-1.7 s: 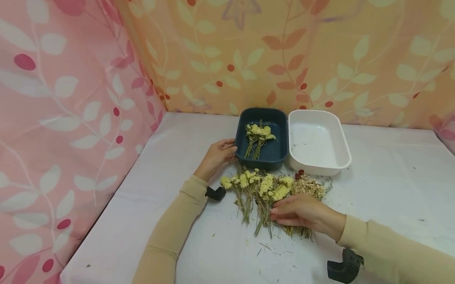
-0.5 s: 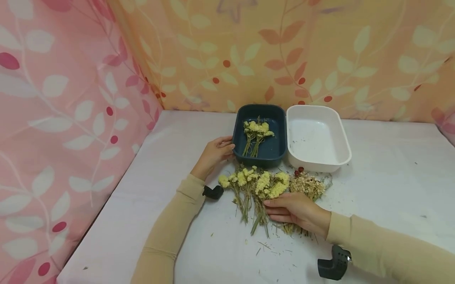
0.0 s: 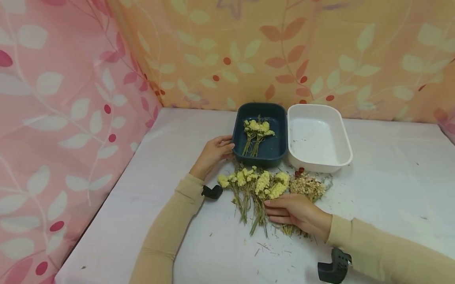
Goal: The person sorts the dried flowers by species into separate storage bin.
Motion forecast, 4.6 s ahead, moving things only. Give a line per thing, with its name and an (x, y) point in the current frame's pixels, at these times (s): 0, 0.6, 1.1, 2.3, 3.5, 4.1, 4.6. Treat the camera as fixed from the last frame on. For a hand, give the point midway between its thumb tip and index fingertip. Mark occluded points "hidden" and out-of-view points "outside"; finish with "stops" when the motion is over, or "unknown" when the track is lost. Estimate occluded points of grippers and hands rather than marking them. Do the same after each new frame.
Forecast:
large yellow dried flower bunch: (267, 195) (270, 195) (275, 186) (274, 151) (259, 125) (255, 128) (253, 133)
right hand: (265, 205) (268, 205) (274, 197) (274, 159) (260, 128) (253, 133) (249, 138)

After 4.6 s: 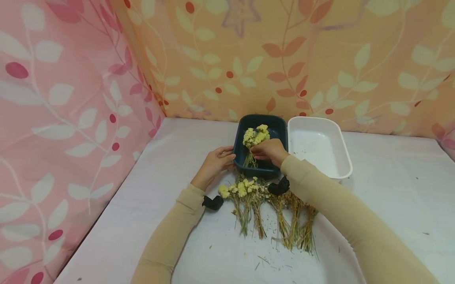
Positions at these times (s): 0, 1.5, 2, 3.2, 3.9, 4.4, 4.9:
medium yellow dried flower bunch: (246, 198) (246, 198) (246, 198) (246, 198) (246, 195) (249, 199) (258, 197)
right hand: (250, 148) (263, 177) (258, 197) (247, 205) (243, 203) (248, 207) (257, 206)

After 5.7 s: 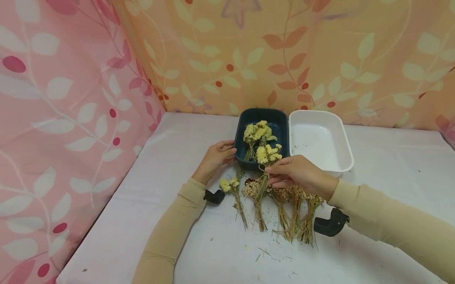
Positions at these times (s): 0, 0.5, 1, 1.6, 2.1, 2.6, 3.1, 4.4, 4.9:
medium yellow dried flower bunch: (267, 165) (270, 149) (268, 137) (266, 135) (263, 136) (261, 138) (262, 137) (273, 148) (273, 148)
right hand: (266, 172) (268, 157) (268, 143) (265, 137) (262, 140) (259, 143) (260, 146) (249, 180) (242, 191)

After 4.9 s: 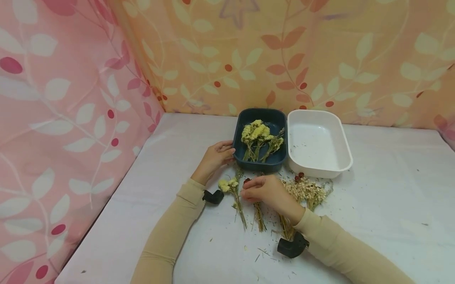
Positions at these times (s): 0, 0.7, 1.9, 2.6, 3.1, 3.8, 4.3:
small yellow dried flower sprig: (234, 192) (234, 192) (233, 192) (240, 193) (250, 181) (258, 154) (262, 140)
right hand: (241, 191) (238, 202) (238, 204) (247, 208) (255, 196) (262, 169) (264, 151)

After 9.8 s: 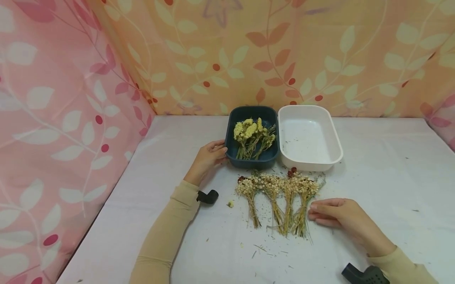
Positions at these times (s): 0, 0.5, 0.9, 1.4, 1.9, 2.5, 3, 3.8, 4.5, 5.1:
cream baby's breath bunch: (305, 198) (305, 198) (301, 199) (304, 200) (305, 200) (313, 195) (316, 183) (311, 147) (305, 132) (301, 127)
right hand: (310, 209) (305, 210) (303, 211) (300, 211) (302, 212) (308, 207) (313, 195) (314, 159) (308, 140) (302, 134)

